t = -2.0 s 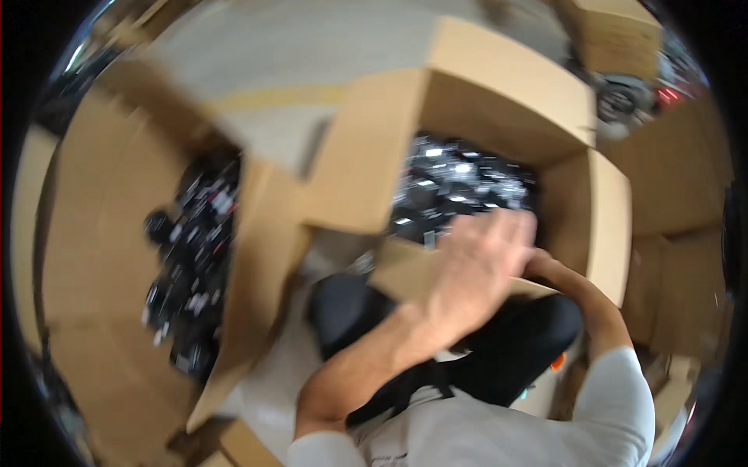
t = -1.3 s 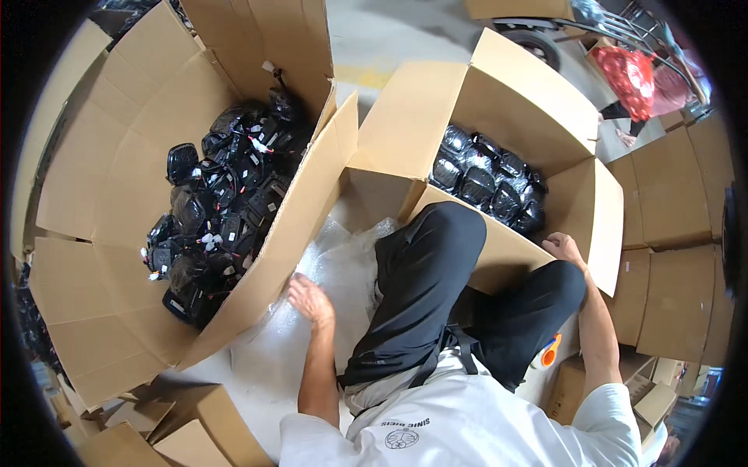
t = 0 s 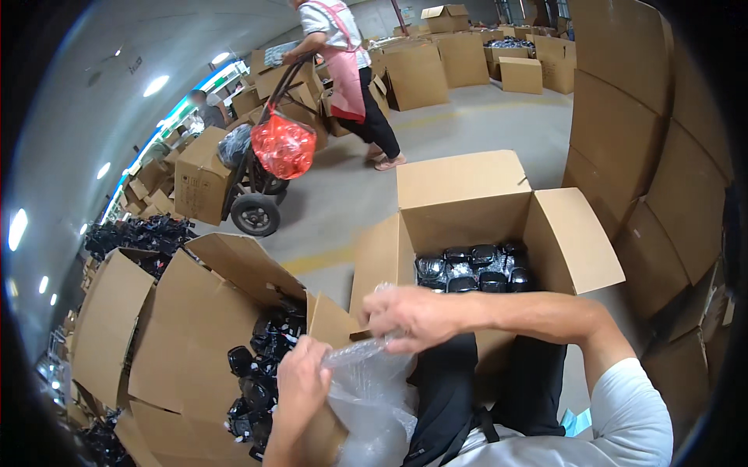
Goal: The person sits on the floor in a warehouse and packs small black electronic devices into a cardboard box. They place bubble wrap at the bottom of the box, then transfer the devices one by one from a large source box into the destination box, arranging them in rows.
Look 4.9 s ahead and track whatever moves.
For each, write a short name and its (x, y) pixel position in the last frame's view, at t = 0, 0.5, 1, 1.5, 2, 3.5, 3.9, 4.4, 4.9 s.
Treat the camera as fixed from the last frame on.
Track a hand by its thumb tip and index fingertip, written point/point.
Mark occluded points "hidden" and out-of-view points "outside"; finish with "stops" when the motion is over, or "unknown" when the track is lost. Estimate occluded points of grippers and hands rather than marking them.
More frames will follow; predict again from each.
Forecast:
clear bubble wrap sheet: (368, 399) (423, 265) (488, 232) (478, 262) (474, 278) stops
black electronic device with cable: hidden hidden hidden hidden hidden hidden (240, 327) (332, 272) (443, 220)
black electronic device with cable: hidden hidden hidden hidden hidden hidden hidden (330, 226) (411, 188)
left hand: (322, 363)/(328, 351) (333, 232)/(336, 231) (424, 272)/(425, 270) (430, 314)/(430, 314) (455, 302)/(449, 296) (257, 346)/(254, 342) (235, 333)/(236, 330) (292, 260)/(312, 247) (409, 229)/(403, 210)
right hand: (390, 348)/(385, 334) (486, 194)/(489, 193) (546, 253)/(547, 253) (536, 296)/(538, 298) (543, 306)/(543, 301) (531, 300)/(535, 298) (529, 296)/(533, 295) (397, 255)/(385, 242) (469, 238)/(453, 224)

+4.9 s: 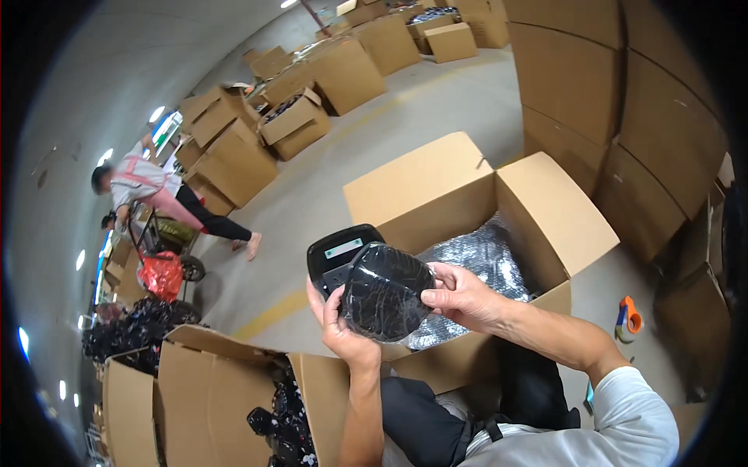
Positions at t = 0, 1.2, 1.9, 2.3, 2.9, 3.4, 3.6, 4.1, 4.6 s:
black electronic device with cable: (385, 293) (406, 273) (405, 268) stops
black electronic device with cable: (341, 259) (332, 290) (379, 242) (438, 260) (432, 255) stops
left hand: (356, 298)/(343, 280) (329, 307)/(320, 303) (363, 296)/(377, 288) (374, 293)/(382, 288) (362, 303)/(367, 299) (296, 408)/(282, 407) (323, 398)/(288, 395) (313, 407)/(299, 407) (256, 423)/(247, 416)
right hand: (422, 299)/(404, 275) (409, 267)/(415, 261) (393, 231)/(380, 236) (450, 242)/(456, 236) (438, 335)/(431, 335) (473, 309)/(473, 304) (477, 308)/(478, 301) (480, 313)/(481, 306) (449, 321)/(447, 312)

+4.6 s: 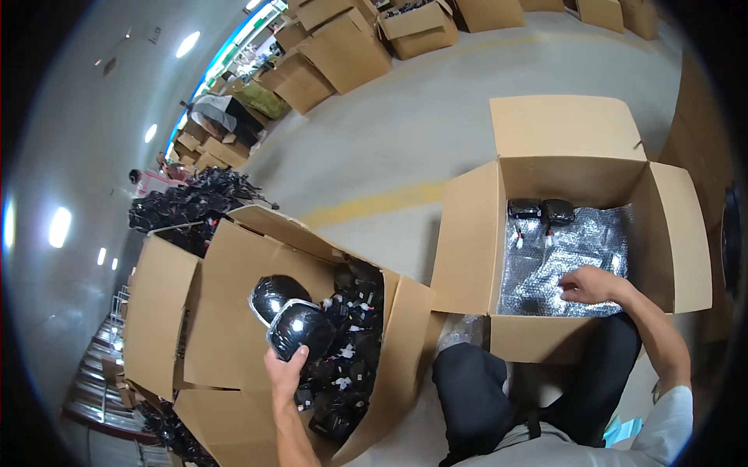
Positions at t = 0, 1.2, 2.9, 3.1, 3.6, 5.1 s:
black electronic device with cable: (278, 299) (579, 218) (588, 214) stops
black electronic device with cable: hidden (503, 254) (616, 217) stops
black electronic device with cable: (302, 330) (513, 207) (532, 248) (532, 254) hidden (522, 259)
left hand: (308, 347)/(298, 334) (483, 214)/(494, 200) (472, 221)/(465, 223) (472, 223)/(467, 222) (468, 289)/(474, 284) (242, 355)/(256, 317)
right hand: (565, 297)/(562, 284) (590, 217)/(596, 224) (534, 246)/(541, 244) (529, 255)/(534, 260) (543, 273)/(552, 270) (515, 277)/(511, 272)

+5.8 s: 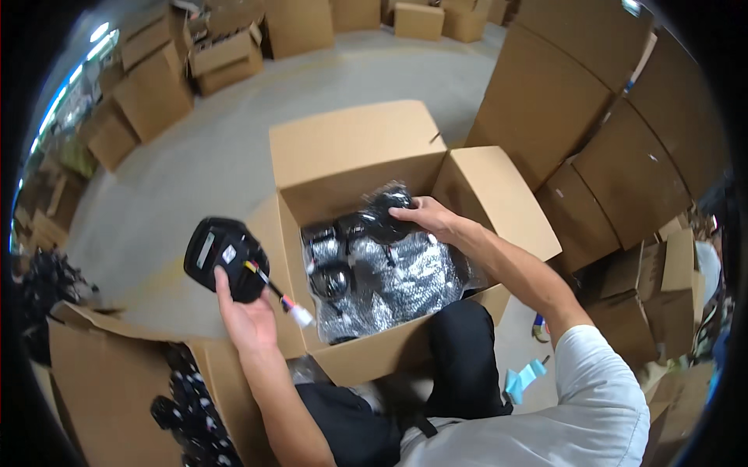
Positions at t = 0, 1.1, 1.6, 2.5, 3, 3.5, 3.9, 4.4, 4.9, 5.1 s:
black electronic device with cable: (389, 212) (370, 275) stops
black electronic device with cable: (227, 258) (397, 235) (427, 254) (415, 261) stops
black electronic device with cable: hidden hidden hidden hidden hidden hidden hidden hidden (212, 439) (201, 450)
black electronic device with cable: hidden hidden hidden hidden hidden (189, 364) (189, 365) (185, 365) (155, 411) (130, 406)
left hand: (217, 273)/(227, 256) (362, 262)/(341, 237) (339, 278)/(319, 256) (221, 364)/(207, 355) (211, 381)/(209, 381) (222, 370)/(204, 359) (235, 373)/(216, 369) (219, 374)/(217, 388) (144, 431)/(144, 419) (114, 440)/(111, 415)
right hand: (387, 217)/(384, 216) (388, 225)/(383, 227) (425, 255)/(428, 254) (445, 269)/(449, 269) (441, 274)/(445, 269) (440, 275)/(445, 270) (441, 272)/(445, 268) (440, 270)/(445, 267) (388, 280)/(387, 273) (293, 346)/(286, 327)

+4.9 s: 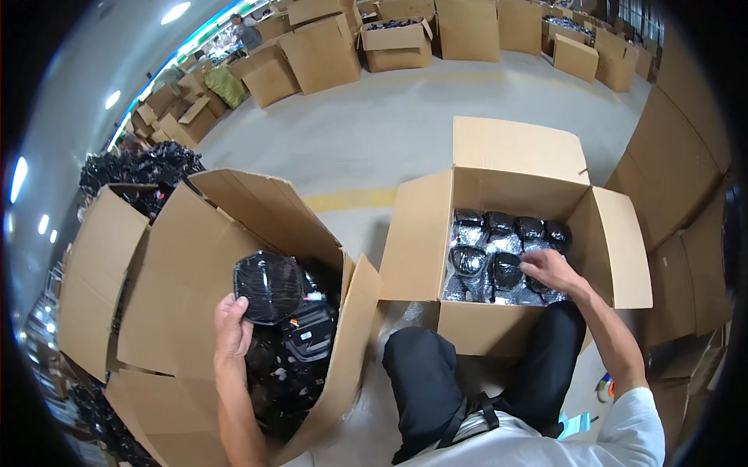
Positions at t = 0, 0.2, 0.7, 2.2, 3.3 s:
black electronic device with cable: (310, 334) (310, 328) (452, 232) (564, 272) (567, 274)
black electronic device with cable: (269, 287) (261, 264) (391, 244) (488, 228) (488, 230)
left hand: (247, 296)/(254, 288) (225, 278)/(238, 260) (397, 283)/(384, 247) (471, 228)/(474, 227) (464, 231)/(466, 230)
right hand: (526, 269)/(526, 265) (448, 278)/(442, 265) (469, 267)/(422, 294) (565, 278)/(579, 270) (537, 290)/(539, 261)

